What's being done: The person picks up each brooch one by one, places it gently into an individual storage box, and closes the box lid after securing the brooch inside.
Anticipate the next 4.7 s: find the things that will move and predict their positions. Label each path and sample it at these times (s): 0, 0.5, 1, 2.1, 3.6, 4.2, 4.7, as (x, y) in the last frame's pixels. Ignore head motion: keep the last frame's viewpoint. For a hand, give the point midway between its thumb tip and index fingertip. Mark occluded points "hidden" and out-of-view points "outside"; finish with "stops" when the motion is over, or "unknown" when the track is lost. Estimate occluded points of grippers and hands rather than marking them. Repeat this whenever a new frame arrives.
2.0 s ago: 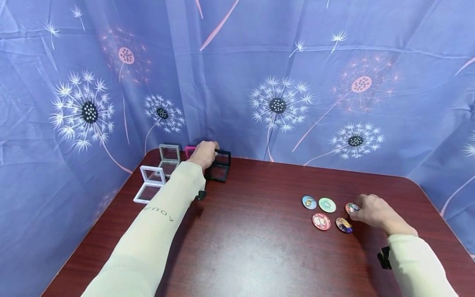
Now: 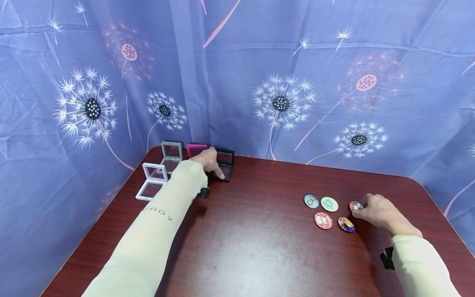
round red, white and teal patterned brooch: (356, 207) (356, 206) (356, 207) (351, 200) (325, 188) (317, 188) (309, 188)
left hand: (221, 162) (222, 171) (223, 173) (224, 174) (227, 175) (226, 170) (227, 169)
right hand: (362, 209) (361, 209) (362, 209) (354, 202) (328, 190) (320, 191) (312, 190)

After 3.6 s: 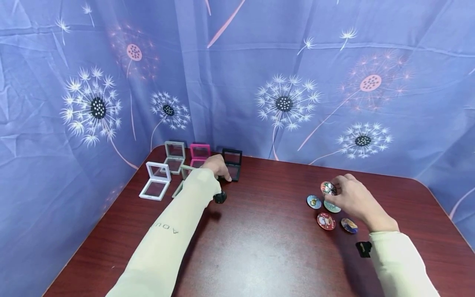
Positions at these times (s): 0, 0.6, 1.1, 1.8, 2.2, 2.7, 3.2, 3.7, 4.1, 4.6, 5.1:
round red, white and teal patterned brooch: (328, 189) (320, 189) (312, 189) (300, 185) (291, 182) (283, 181) stops
left hand: (230, 175) (229, 170) (230, 169) (230, 169) (231, 169) stops
right hand: (331, 191) (323, 191) (315, 191) (303, 187) (294, 184) (286, 184) stops

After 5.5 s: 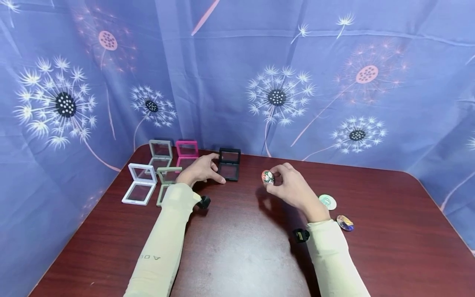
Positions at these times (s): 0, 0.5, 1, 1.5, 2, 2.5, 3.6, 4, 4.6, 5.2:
round red, white and teal patterned brooch: (268, 177) (252, 175) (244, 171) (238, 167) (231, 165) (231, 167) (229, 169) stops
right hand: (272, 181) (255, 177) (247, 173) (242, 169) (234, 167) (235, 168) (232, 172) stops

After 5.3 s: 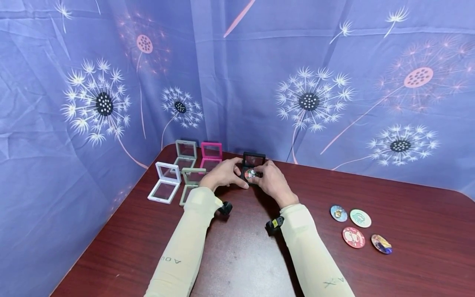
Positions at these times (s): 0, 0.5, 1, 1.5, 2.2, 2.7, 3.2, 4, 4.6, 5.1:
right hand: (254, 175) (256, 173) (268, 163) (267, 159) (266, 163) (265, 168) (264, 171) stops

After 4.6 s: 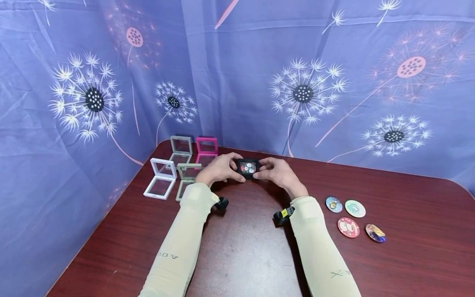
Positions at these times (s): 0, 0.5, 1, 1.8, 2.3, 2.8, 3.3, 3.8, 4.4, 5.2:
black hinged display box: (248, 168) (248, 168) (248, 168) (249, 169) (248, 169) (252, 170) (260, 170) (272, 170) (281, 172) (292, 173)
round red, white and teal patterned brooch: (248, 167) (248, 168) (248, 168) (248, 169) (248, 169) (252, 170) (260, 170) (272, 170) (281, 172) (292, 173)
left hand: (246, 169) (246, 170) (247, 170) (248, 170) (247, 169) (246, 169) (248, 170) (237, 159) (209, 153) (192, 164)
right hand: (259, 169) (259, 169) (259, 169) (256, 168) (257, 168) (260, 169) (268, 170) (281, 171) (291, 172) (302, 173)

